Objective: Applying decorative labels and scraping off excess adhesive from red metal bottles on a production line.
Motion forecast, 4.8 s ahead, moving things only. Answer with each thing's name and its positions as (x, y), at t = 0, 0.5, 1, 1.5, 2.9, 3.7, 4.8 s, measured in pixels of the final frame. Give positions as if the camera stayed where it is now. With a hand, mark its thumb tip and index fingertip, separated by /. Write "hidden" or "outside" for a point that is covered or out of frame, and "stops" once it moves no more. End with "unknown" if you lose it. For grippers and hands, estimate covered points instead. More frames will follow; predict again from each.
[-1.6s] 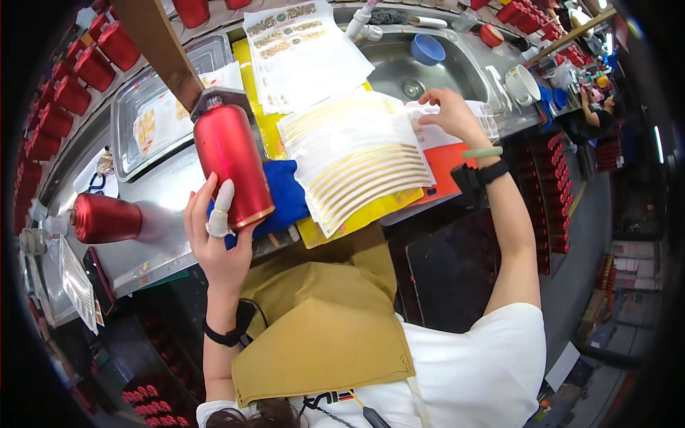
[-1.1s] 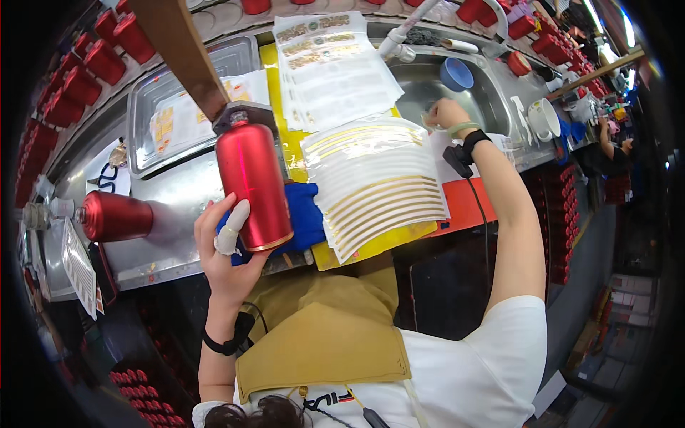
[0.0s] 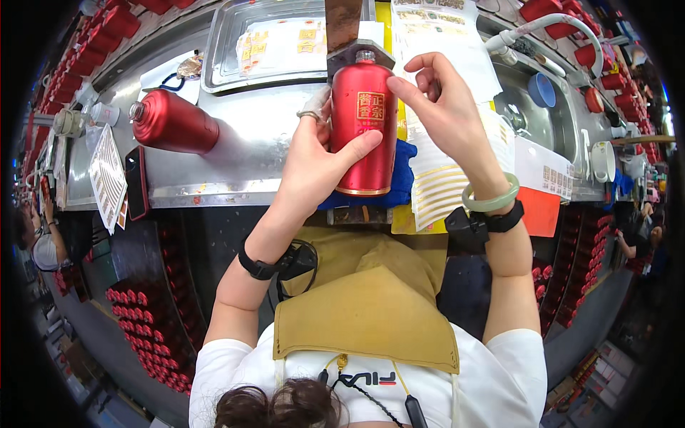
dark flat scraper: hidden (416, 99) (418, 105) (417, 106) (387, 179) (411, 105) (376, 48)
left hand: (377, 133)/(343, 86) (379, 133)/(344, 95) (357, 121)/(338, 92) (366, 130)/(337, 89) (362, 129)/(336, 90) (371, 137)/(337, 92) (371, 136)/(339, 91)
right hand: (390, 88)/(405, 76) (368, 94)/(392, 88) (372, 97)/(391, 94) (374, 98)/(390, 93) (379, 162)/(381, 146) (373, 99)/(388, 98) (400, 55)/(380, 34)

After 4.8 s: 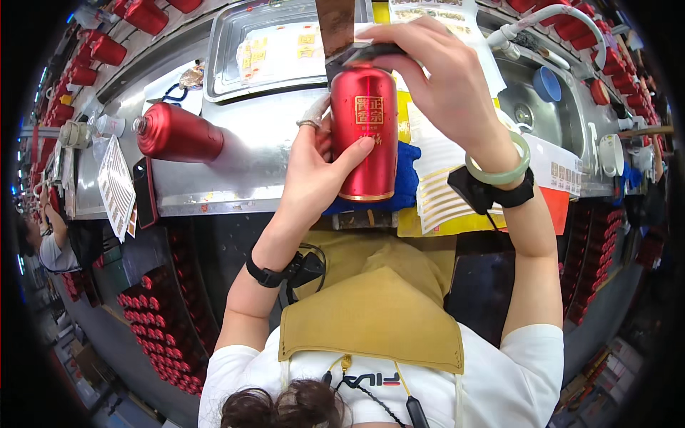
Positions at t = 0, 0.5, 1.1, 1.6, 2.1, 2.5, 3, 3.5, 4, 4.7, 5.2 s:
red metal bottle: (364, 132) (364, 133) (369, 132) (392, 187) (528, 302) (501, 329) (510, 333) (513, 340) stops
dark flat scraper: (369, 52) (352, 48) (365, 128) (441, 45) hidden hidden hidden hidden hidden hidden hidden
left hand: (370, 142)/(338, 97) (291, 98)/(308, 89) (296, 108)/(328, 106) (319, 126)/(329, 108) (483, 216)/(524, 159) (468, 140)/(475, 102) (495, 171)/(498, 140) (532, 190)/(535, 168) (508, 155)/(511, 137) (487, 159)/(491, 151) (396, 92)/(409, 89)
right hand: (395, 58)/(372, 38) (381, 53)/(361, 38) (385, 133)/(372, 124) (404, 75)/(432, 44) (527, 305)/(528, 300) (500, 337)/(500, 337) (508, 336)/(512, 337) (490, 321)/(499, 319) (492, 301)/(502, 298) (502, 296)/(515, 296) (484, 195)/(488, 188)

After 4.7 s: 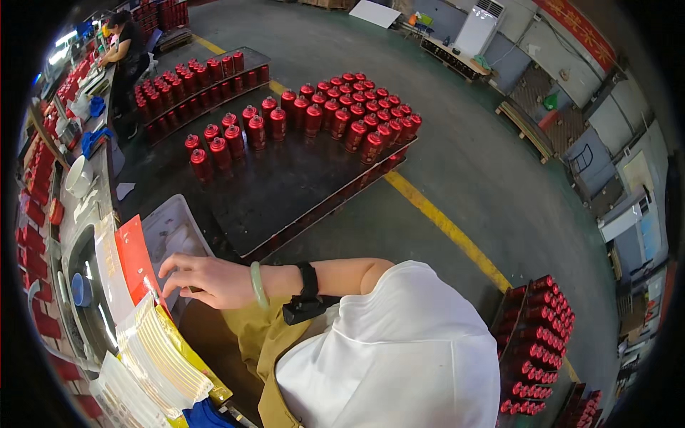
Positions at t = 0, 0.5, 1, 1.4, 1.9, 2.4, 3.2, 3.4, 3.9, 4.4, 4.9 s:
large gold two-character logo decal: hidden hidden hidden hidden hidden hidden outside (133, 409) (117, 295) outside outside
left hand: (145, 374)/(141, 358) outside outside outside outside outside outside outside outside outside outside
right hand: (186, 297)/(172, 298) (155, 403)/(151, 413) outside outside outside outside outside/(155, 427) (124, 411)/(120, 404) (117, 301)/(112, 297) outside outside

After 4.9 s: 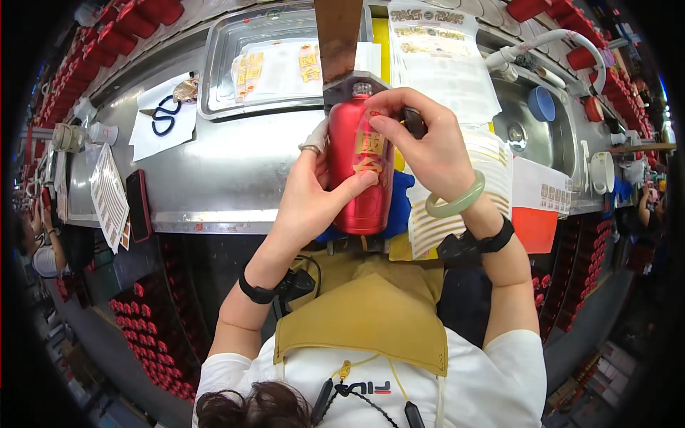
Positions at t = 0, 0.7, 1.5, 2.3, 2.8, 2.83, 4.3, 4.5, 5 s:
dark flat scraper: (414, 123) (423, 114) (415, 154) (412, 118) (409, 106) (410, 105) (406, 127) (405, 128) (415, 120)
large gold two-character logo decal: (370, 150) (366, 156) stops
right hand: (375, 123)/(373, 106) (387, 104)/(386, 87) (368, 156)/(389, 111) (366, 117)/(373, 108) (368, 100)/(376, 106) (373, 99)/(379, 101) (375, 124)/(378, 107) (375, 123)/(377, 108) (403, 103)/(408, 87)

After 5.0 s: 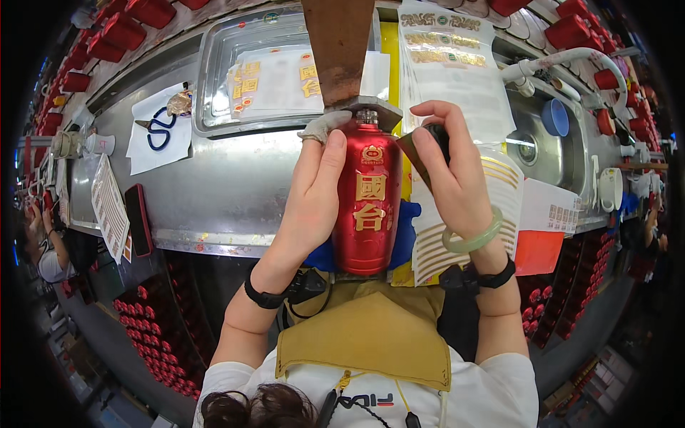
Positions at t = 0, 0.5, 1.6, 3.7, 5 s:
dark flat scraper: (425, 152) (420, 140) (421, 172) hidden (385, 170)
large gold two-character logo decal: (370, 196) (369, 197) (369, 193) (364, 204) (374, 178)
left hand: (335, 132)/(354, 119) (332, 140)/(351, 120) (347, 158)/(332, 124) (307, 169)/(339, 146) (331, 155)/(346, 141)
right hand: (414, 134)/(419, 113) (398, 139)/(409, 124) (380, 177)/(392, 140) (377, 214)/(351, 208) (408, 174)/(401, 173)

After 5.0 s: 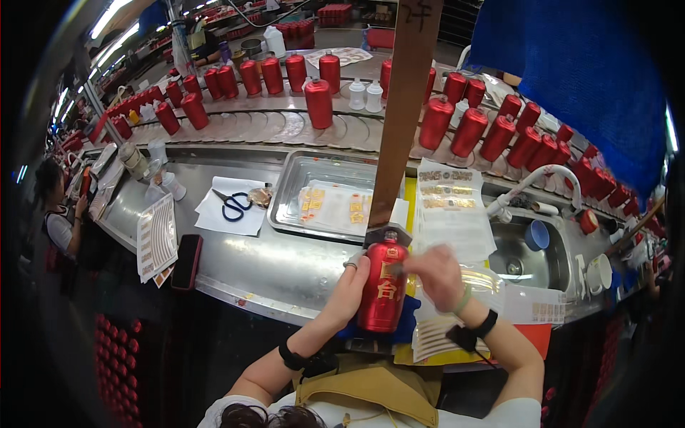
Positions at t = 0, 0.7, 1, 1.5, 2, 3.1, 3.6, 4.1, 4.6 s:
dark flat scraper: (397, 267) (423, 258) (421, 262) (417, 269) (414, 275) hidden hidden (446, 278) (426, 314)
gold strip decal with green emblem: hidden hidden hidden hidden (444, 211) (445, 204) (474, 228) (390, 296) (382, 313)
left hand: (363, 259)/(372, 256) (397, 291)/(370, 250) (364, 263)/(371, 251) (349, 257)/(368, 261) (379, 279)/(369, 251) (378, 324)/(386, 287) (341, 294)/(358, 257) (361, 258)/(413, 261) (358, 304)/(358, 287)
right hand: (412, 272)/(407, 268) (423, 262)/(426, 254) (388, 320)/(381, 315) (372, 309)/(363, 296) (410, 268)/(422, 256) (465, 220)/(462, 217) (485, 242)/(491, 246) (411, 285)/(417, 291) (401, 314)/(407, 313)

